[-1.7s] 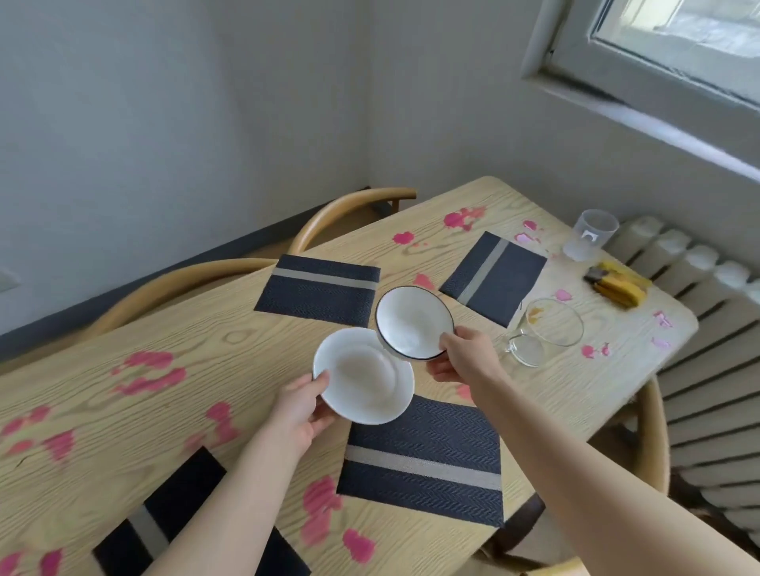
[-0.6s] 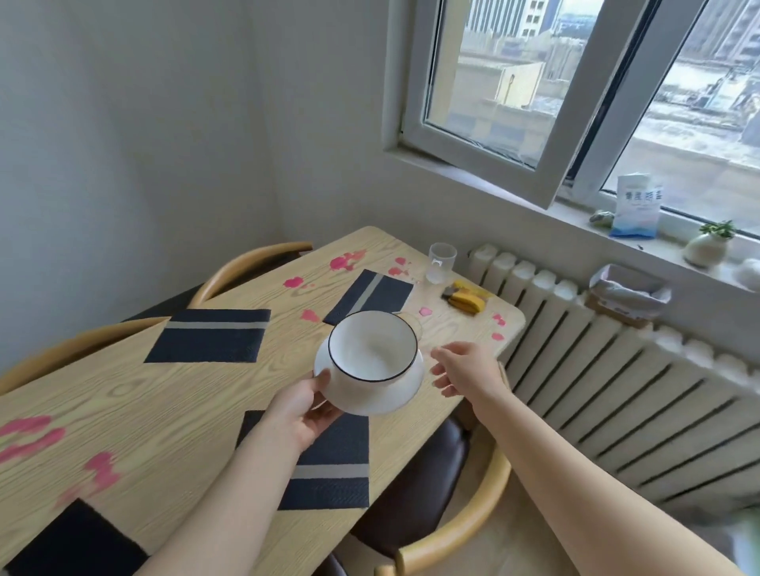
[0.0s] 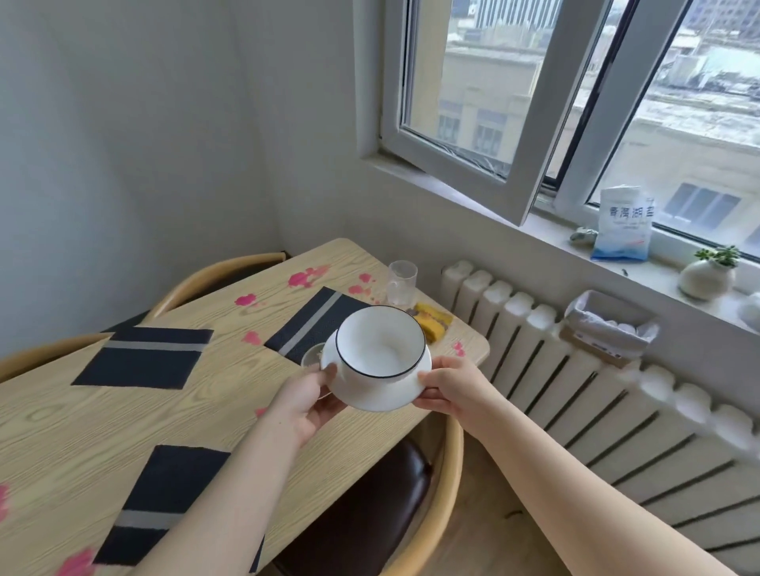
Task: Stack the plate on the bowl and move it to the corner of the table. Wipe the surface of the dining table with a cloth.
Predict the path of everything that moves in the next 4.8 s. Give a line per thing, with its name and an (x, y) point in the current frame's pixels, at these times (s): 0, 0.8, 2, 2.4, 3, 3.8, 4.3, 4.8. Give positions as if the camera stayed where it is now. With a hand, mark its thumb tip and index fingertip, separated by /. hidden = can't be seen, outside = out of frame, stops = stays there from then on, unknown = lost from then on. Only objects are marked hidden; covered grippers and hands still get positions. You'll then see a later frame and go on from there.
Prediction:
white bowl with dark rim: (380, 344) (352, 246) stops
white plate: (375, 375) (349, 264) stops
yellow and gray cloth: (431, 321) hidden hidden hidden (420, 321) (390, 339) (380, 354) (438, 351)
clear glass mug: (312, 360) (312, 360) (312, 360) (312, 360) (312, 360) (312, 360) (330, 366) (378, 309)
left hand: (337, 368)/(342, 360) (314, 241)/(308, 237) (317, 270)/(313, 251) (320, 272)/(320, 257) (354, 312)/(353, 304) (357, 340)/(346, 331) (308, 356)/(321, 359) (363, 313)/(371, 311)
right hand: (418, 378)/(414, 373) (371, 276)/(369, 272) (366, 276)/(368, 278) (351, 261)/(348, 264) (413, 329)/(417, 310) (400, 349)/(392, 333) (391, 357)/(381, 337) (439, 359)/(438, 337)

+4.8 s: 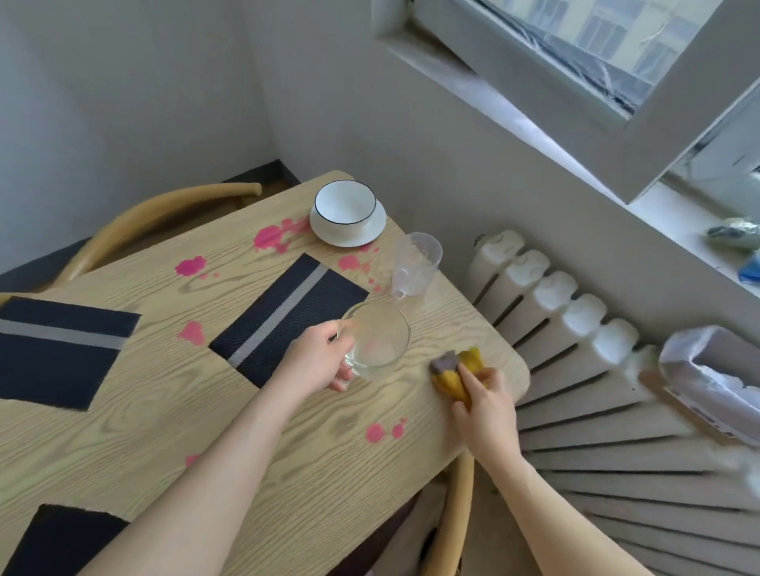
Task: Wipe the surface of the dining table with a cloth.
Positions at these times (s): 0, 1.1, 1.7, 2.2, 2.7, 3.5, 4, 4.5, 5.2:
yellow and gray cloth: (456, 373) (418, 337) (435, 342) (442, 385) (433, 394) (392, 392) (314, 435) (362, 412) (230, 456)
clear glass mug: (374, 337) (342, 311) (339, 307) (438, 312) (456, 313) stops
left hand: (350, 336)/(363, 333) (321, 316)/(334, 308) (317, 310)/(330, 305) (418, 307)/(424, 294) (441, 308)/(435, 297) (299, 368)/(307, 363) (279, 384)/(287, 375) (237, 429)/(244, 405) (128, 477)/(152, 437)
right hand: (457, 399)/(460, 361) (424, 356)/(420, 326) (439, 361)/(432, 328) (450, 424)/(439, 382) (435, 435)/(430, 391) (403, 418)/(389, 376) (331, 478)/(314, 430) (356, 428)/(362, 387) (242, 474)/(238, 430)

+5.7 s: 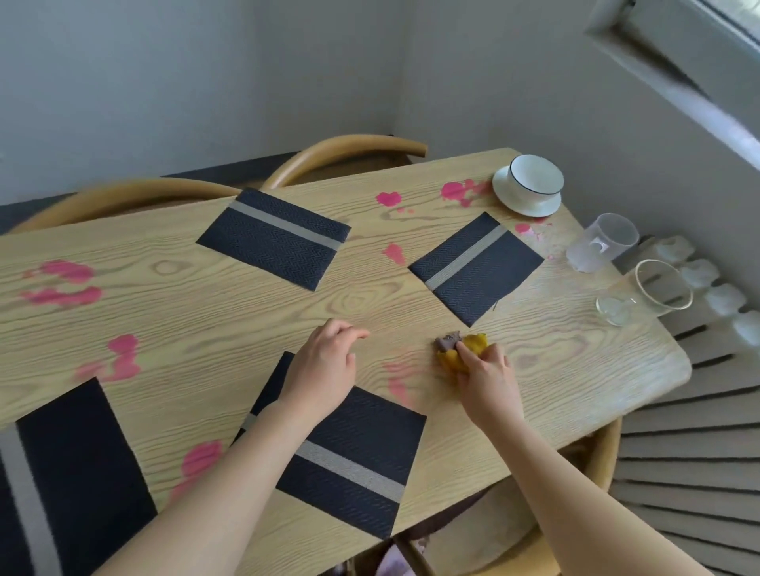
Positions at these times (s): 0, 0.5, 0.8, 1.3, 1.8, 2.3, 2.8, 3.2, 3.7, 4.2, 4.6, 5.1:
yellow and gray cloth: (461, 352) (483, 358) (494, 371) stops
black placemat with gray stripe: (476, 267) (476, 267) (476, 267) (475, 266) (477, 281) (431, 278) (388, 311) (360, 359) (346, 438) (344, 407) (329, 377) (283, 375)
left hand: (350, 346)/(368, 321) (366, 350)/(380, 325) (417, 309)/(427, 284) (448, 280)/(436, 276) (462, 264)/(451, 264) (410, 295)/(354, 238) (336, 261)/(330, 268) (271, 332)/(265, 340) (267, 419)/(257, 386) (293, 366)/(288, 367) (268, 361)/(270, 365) (192, 346)/(187, 335)
right hand: (463, 368)/(456, 336) (479, 375)/(472, 346) (495, 308)/(496, 302) (509, 266)/(528, 256) (505, 265)/(512, 262) (483, 261)/(464, 247) (428, 299)/(436, 282) (431, 415)/(449, 389) (431, 438)/(454, 414) (408, 395)/(421, 396) (393, 395)/(393, 378) (343, 390)/(350, 395)

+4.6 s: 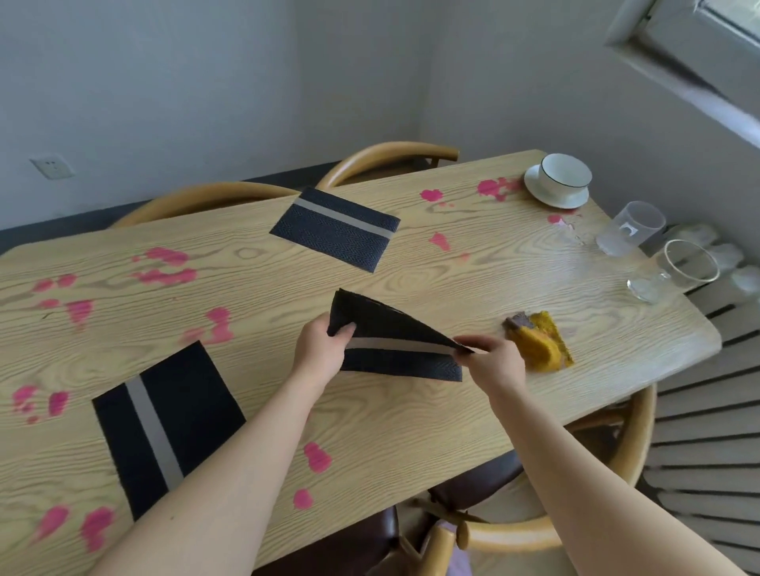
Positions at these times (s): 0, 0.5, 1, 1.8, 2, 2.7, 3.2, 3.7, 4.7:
yellow and gray cloth: (538, 341) (538, 341) (534, 338) (463, 328) (502, 313) (513, 325) (422, 357) (350, 373) (247, 418)
black placemat with gray stripe: (398, 338) (364, 333) (387, 323) (393, 287) (394, 283) (398, 290) (374, 300) (261, 315) (165, 443)
left hand: (351, 321)/(352, 325) (301, 300)/(290, 296) (324, 327)/(326, 327) (353, 315)/(350, 311) (355, 310)/(352, 307) (358, 316)/(355, 313) (332, 326)/(328, 324) (206, 338)/(203, 333) (151, 380)/(170, 372)
right hand: (456, 352)/(454, 339) (420, 340)/(424, 346) (546, 379)/(539, 343) (475, 345)/(465, 317) (510, 326)/(507, 303) (514, 340)/(522, 313) (434, 379)/(428, 341) (349, 392)/(365, 356) (262, 448)/(276, 472)

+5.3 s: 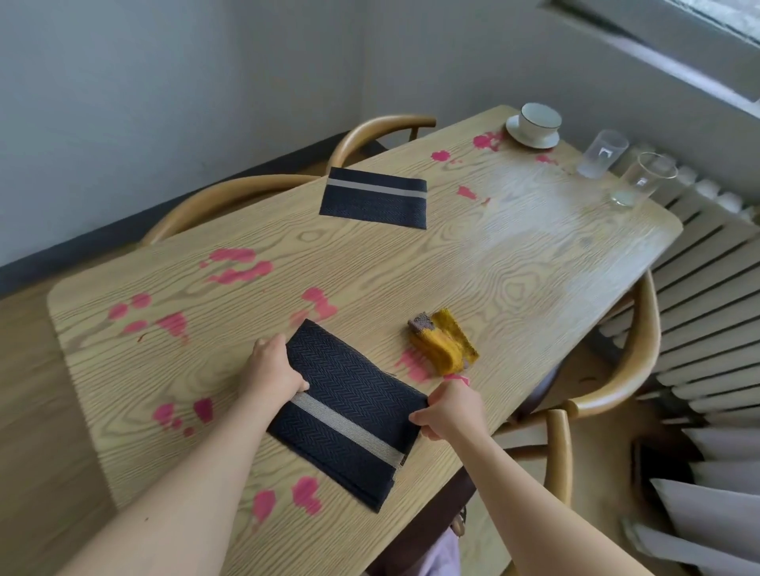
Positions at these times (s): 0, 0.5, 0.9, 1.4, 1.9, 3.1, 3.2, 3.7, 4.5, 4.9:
yellow and gray cloth: (443, 341) (443, 341) (443, 341) (434, 344) (403, 344) (463, 312) (450, 320) (437, 331) (472, 369) (389, 415)
black placemat with gray stripe: (349, 412) (350, 412) (343, 360) (345, 333) (318, 290) (340, 290) (337, 293) (331, 306) (362, 316) (364, 321)
left hand: (308, 386)/(285, 349) (301, 369)/(308, 351) (298, 355)/(291, 328) (284, 314)/(286, 319) (290, 311)/(283, 320) (315, 311)/(307, 314) (311, 313)/(304, 315) (306, 328)/(299, 326) (332, 336)/(328, 332) (335, 342)/(331, 341)
right hand: (415, 421)/(430, 419) (408, 410)/(435, 415) (410, 389)/(408, 370) (434, 346)/(424, 326) (401, 364)/(391, 340) (469, 334)/(458, 305) (454, 346)/(443, 313) (440, 352)/(432, 318) (470, 396)/(466, 359) (392, 465)/(381, 421)

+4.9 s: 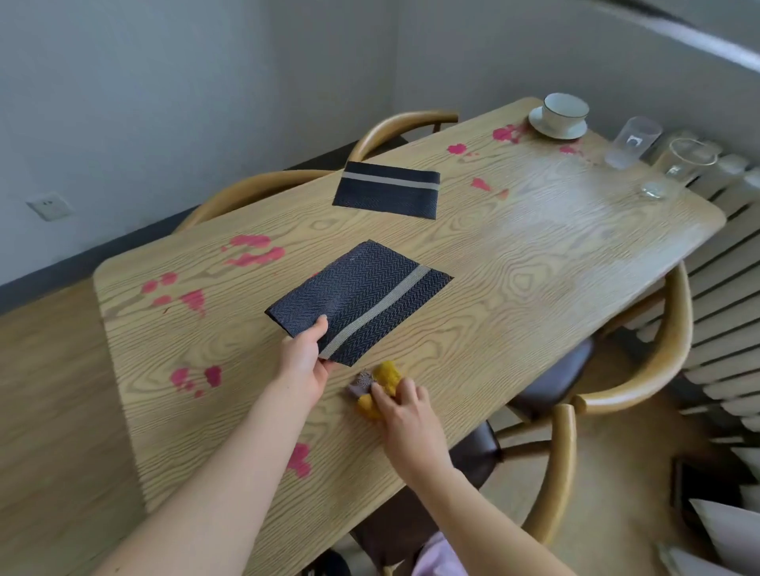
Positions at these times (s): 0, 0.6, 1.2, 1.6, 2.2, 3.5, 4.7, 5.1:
yellow and gray cloth: (375, 388) (379, 377) (463, 321) (359, 344) (328, 345) (433, 352) (386, 369) (306, 423)
black placemat with gray stripe: (359, 300) (331, 301) (330, 288) (324, 273) (304, 277) (377, 281) (449, 293) (449, 293)
left hand: (329, 318)/(328, 318) (302, 322)/(300, 320) (301, 307)/(299, 307) (296, 292)/(295, 295) (273, 299)/(273, 302) (345, 296)/(344, 290) (301, 363)/(305, 354) (226, 427)/(237, 417)
right hand: (381, 441)/(373, 399) (391, 403)/(380, 362) (464, 342)/(467, 310) (373, 362)/(360, 332) (329, 358)/(326, 339) (432, 369)/(427, 339) (383, 384)/(382, 353) (308, 436)/(314, 401)

